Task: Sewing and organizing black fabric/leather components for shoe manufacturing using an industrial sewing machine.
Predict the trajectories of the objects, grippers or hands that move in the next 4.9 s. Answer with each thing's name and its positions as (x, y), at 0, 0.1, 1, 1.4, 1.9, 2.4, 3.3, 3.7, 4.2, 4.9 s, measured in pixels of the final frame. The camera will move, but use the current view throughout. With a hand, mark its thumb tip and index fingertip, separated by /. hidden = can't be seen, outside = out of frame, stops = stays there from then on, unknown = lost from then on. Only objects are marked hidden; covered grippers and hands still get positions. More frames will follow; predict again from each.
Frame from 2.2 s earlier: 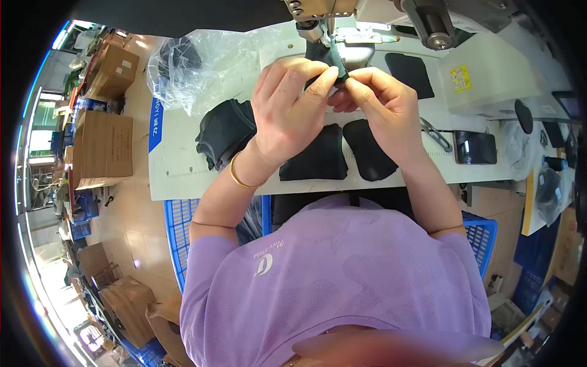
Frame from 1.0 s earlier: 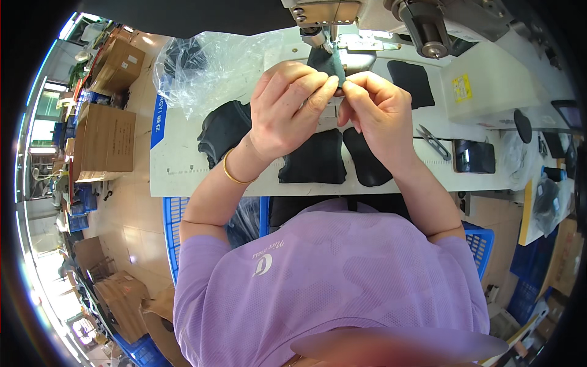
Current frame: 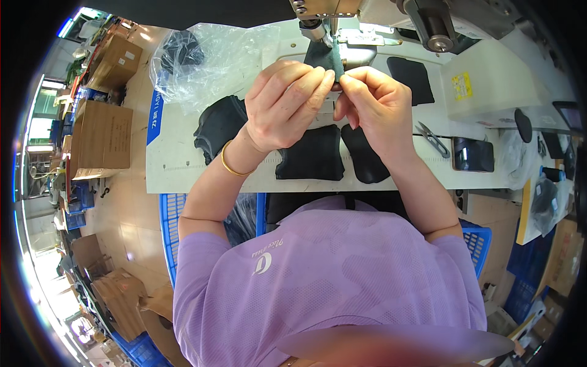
black sewn fabric panel: (325, 57) (325, 56) (324, 52) (320, 50) (316, 50) (294, 79) (265, 122) (223, 126) (212, 126) (212, 126)
black notched fabric panel: (311, 154) (311, 154) (311, 154) (311, 154) (311, 154) (311, 154) (311, 154) (311, 154) (325, 156) (323, 157)
left hand: (315, 96)/(328, 73) (315, 95)/(329, 74) (306, 71)/(323, 56) (309, 64)/(320, 46) (310, 56)/(320, 44) (311, 55)/(318, 43) (236, 123)/(248, 117) (226, 138)/(221, 119) (324, 142)/(319, 130) (337, 144)/(338, 135)
right hand: (345, 79)/(335, 90) (345, 79)/(335, 90) (341, 73)/(328, 79) (339, 81)/(328, 89) (331, 90)/(321, 97) (325, 111)/(315, 119) (300, 124)/(296, 114) (380, 126)/(388, 114) (384, 137)/(392, 125) (387, 129)/(397, 120)

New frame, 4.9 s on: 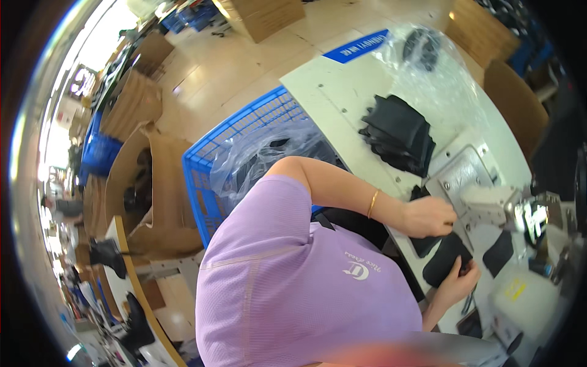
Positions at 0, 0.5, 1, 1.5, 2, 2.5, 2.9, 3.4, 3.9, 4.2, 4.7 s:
black notched fabric panel: (422, 229) (423, 228) (422, 225) (422, 233) (466, 247) (469, 241) (469, 242) (477, 236) (476, 232) stops
black rounded leather piece: (446, 261) (442, 263) (443, 262) (443, 263) (515, 276) (504, 289) hidden hidden hidden hidden hidden
left hand: (435, 233)/(443, 229) (438, 235)/(437, 229) (441, 230)/(441, 224) (438, 233)/(442, 230) (474, 230)/(480, 230) (478, 228)/(478, 224) (481, 229)/(483, 225) (490, 219)/(494, 215) (493, 208)/(497, 202) stops
right hand: (460, 259)/(469, 262) (466, 261)/(470, 261) (467, 261)/(471, 261) (465, 263)/(470, 261) (486, 262)/(493, 258) (484, 253)/(485, 245) (484, 250)/(484, 244) (480, 250)/(484, 242) (478, 254)/(476, 248) (480, 250)/(481, 242) (482, 246)/(479, 241)

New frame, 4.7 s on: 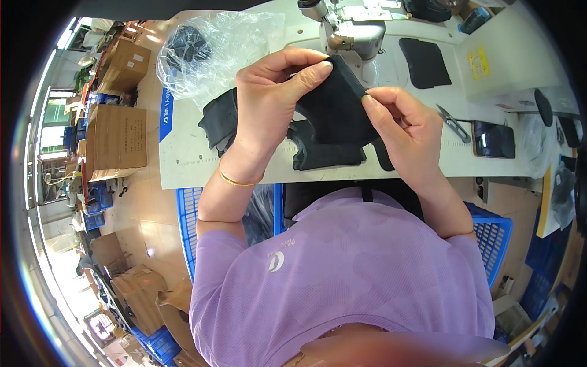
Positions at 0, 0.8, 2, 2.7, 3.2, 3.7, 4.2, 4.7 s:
black notched fabric panel: (336, 103) (322, 71) (322, 68) (316, 67) (310, 62) (307, 50) (329, 39) (334, 48)
black rounded leather piece: hidden (324, 119) (327, 110) (316, 113) (305, 105) (304, 88) hidden hidden
left hand: (326, 68)/(325, 58) (322, 28)/(324, 21) (308, 29)/(304, 22) (322, 34)/(318, 25) (310, 27)/(317, 13) (302, 2)/outside (322, 49)/(297, 16) (341, 72)/(327, 42)
right hand: (368, 102)/(364, 101) (358, 63)/(351, 66) (355, 86)/(349, 87) (359, 87)/(347, 90) (353, 79)/(342, 81) (348, 61)/(335, 62) (344, 57)/(334, 53) (355, 66)/(346, 59)

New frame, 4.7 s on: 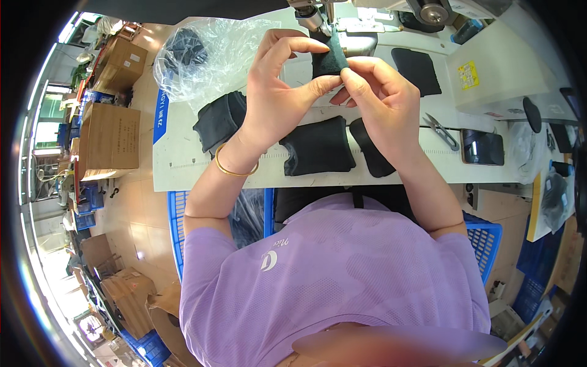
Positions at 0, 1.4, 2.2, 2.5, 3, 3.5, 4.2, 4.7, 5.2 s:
black notched fabric panel: (328, 58) (329, 52) (324, 49) (325, 46) (324, 39) (324, 41) (318, 42) (306, 49) (203, 110)
left hand: (334, 82)/(322, 52) (318, 89)/(332, 67) (318, 86)/(329, 65) (314, 90)/(328, 64) (310, 70)/(325, 53) (311, 63)/(319, 39) (310, 48)/(320, 31) (308, 43)/(308, 29) (210, 109)/(210, 82)
right hand: (347, 76)/(339, 69) (349, 73)/(335, 74) (346, 73)/(336, 83) (345, 69)/(334, 78) (340, 58)/(327, 66) (336, 69)/(322, 74) (321, 87)/(308, 94) (342, 106)/(338, 106) (387, 137)/(405, 119)

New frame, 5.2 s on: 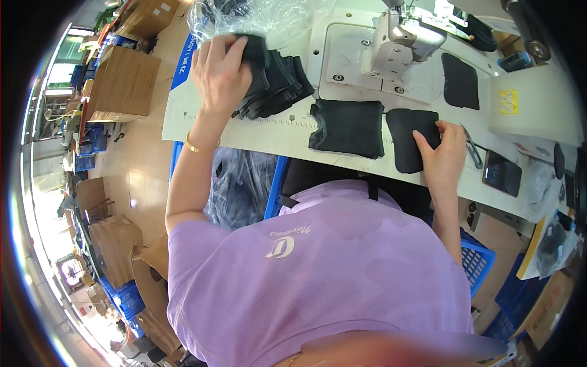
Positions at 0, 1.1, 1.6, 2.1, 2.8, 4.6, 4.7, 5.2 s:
black notched fabric panel: (246, 55) (267, 74) stops
black notched fabric panel: (347, 128) (374, 136) (363, 127) (397, 120) (399, 123) (378, 82) (371, 70) (374, 58)
black rounded leather piece: (411, 139) (430, 122) (428, 124) (432, 142) hidden hidden hidden (371, 102)
left hand: (245, 60)/(253, 33) (376, 105)/(383, 97) (355, 113)/(370, 106) (395, 91)/(394, 82) (403, 90)/(404, 82) (385, 47)/(385, 37) (382, 32)/(381, 26) (385, 20)/(385, 13)
right hand: (418, 136)/(440, 124) (447, 111)/(449, 100) (453, 109)/(456, 103) (422, 106)/(420, 93) (421, 106)/(421, 98) (410, 98)/(403, 93) (408, 84)/(398, 83) (410, 70)/(399, 70)

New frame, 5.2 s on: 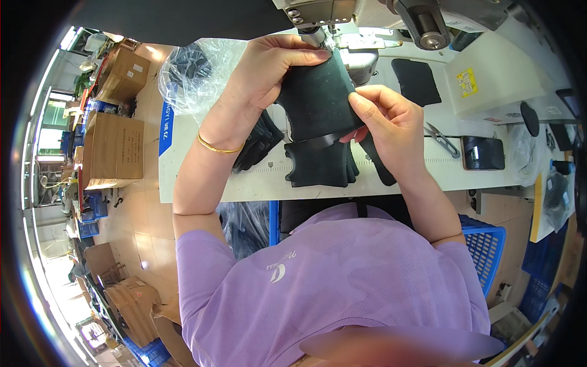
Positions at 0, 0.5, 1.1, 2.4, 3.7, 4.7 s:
black notched fabric panel: (318, 97) (318, 96) (317, 97) (316, 88) (310, 78) (334, 76)
black rounded leather piece: (318, 143) (322, 140) (320, 140) (319, 132) (309, 113) hidden
left hand: (321, 55)/(320, 48) (324, 54)/(323, 49) (318, 53)/(318, 49) (307, 57)/(307, 48) (302, 33)/(307, 14) (329, 86)/(331, 69)
right hand: (353, 97)/(345, 99) (354, 97)/(345, 98) (350, 99)/(342, 99) (345, 114)/(342, 116) (340, 87)/(336, 88) (354, 88)/(345, 79)

